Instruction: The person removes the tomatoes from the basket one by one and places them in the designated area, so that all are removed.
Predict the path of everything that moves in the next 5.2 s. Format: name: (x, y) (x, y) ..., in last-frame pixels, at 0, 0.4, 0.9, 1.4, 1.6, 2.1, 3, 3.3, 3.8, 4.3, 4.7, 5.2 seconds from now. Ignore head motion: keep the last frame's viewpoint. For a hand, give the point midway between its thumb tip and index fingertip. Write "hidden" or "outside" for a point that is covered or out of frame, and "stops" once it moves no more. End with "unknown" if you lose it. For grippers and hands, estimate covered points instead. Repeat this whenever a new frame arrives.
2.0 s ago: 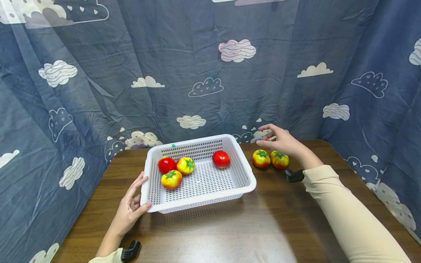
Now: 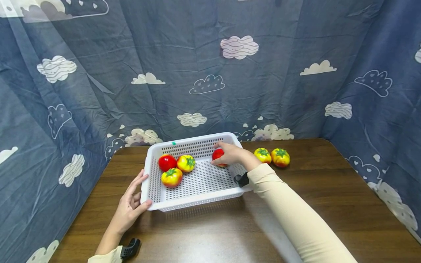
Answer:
red and yellow tomato: (220, 157) (218, 157) (214, 159) (211, 160) (210, 161) (207, 164) (207, 164) (209, 162) (212, 158) (214, 156) (217, 153) (218, 152)
right hand: (219, 155) (217, 156) (216, 159) (215, 160) (214, 161) (212, 165) (214, 163) (216, 160) (218, 156) (217, 152) (220, 151) (222, 148)

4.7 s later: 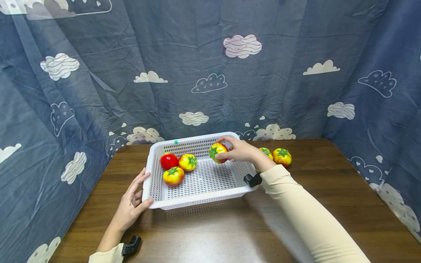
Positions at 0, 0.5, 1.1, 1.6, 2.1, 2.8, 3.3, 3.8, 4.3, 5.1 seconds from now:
red and yellow tomato: (219, 153) (220, 151) (226, 151) (235, 150) (243, 151) (256, 150) (267, 151) (277, 154) (284, 157) (288, 159)
right hand: (222, 151) (224, 148) (231, 147) (240, 147) (250, 148) (262, 146) (274, 147) (284, 149) (292, 152) (296, 155)

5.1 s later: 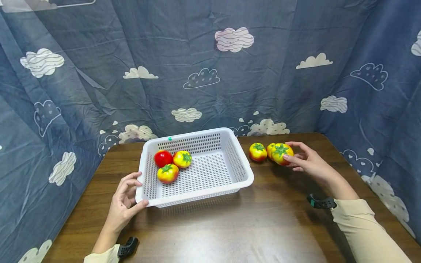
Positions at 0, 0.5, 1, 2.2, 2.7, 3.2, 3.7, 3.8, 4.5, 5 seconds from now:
red and yellow tomato: (282, 154) (289, 153) stops
right hand: (290, 150) (297, 149) (303, 147) (306, 149) (307, 149) (305, 148) (306, 148) (306, 148) (310, 142) (298, 129)

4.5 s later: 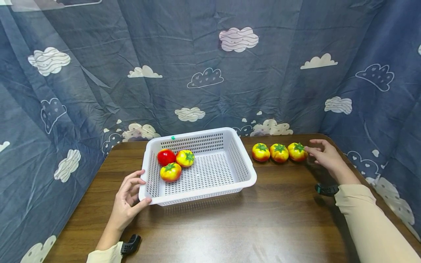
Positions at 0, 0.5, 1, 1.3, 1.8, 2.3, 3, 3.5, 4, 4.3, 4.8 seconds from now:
right hand: (313, 143) (301, 129) (267, 123) (247, 124) (223, 127) (207, 135) (192, 149) (190, 155) (191, 159) (191, 160) (192, 162)

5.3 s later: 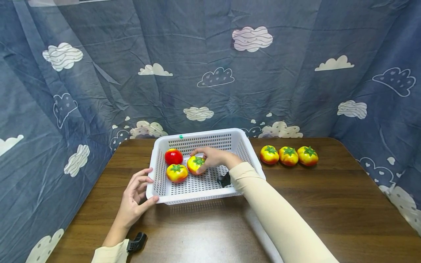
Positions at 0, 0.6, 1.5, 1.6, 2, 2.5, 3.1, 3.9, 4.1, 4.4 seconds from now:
red and yellow tomato: (197, 165) (200, 161) (211, 155) (213, 155) (220, 152) (230, 154) (243, 157) (263, 159) (268, 161) (277, 163)
right hand: (200, 164) (203, 159) (215, 154) (217, 154) (224, 152) (234, 152) (247, 155) (266, 156) (271, 157) (280, 158)

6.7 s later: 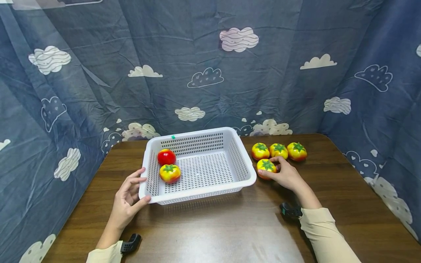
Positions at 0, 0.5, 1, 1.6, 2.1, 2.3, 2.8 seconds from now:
right hand: (271, 165) (272, 165) (273, 162) (270, 148) (251, 140) (241, 138) (219, 138)

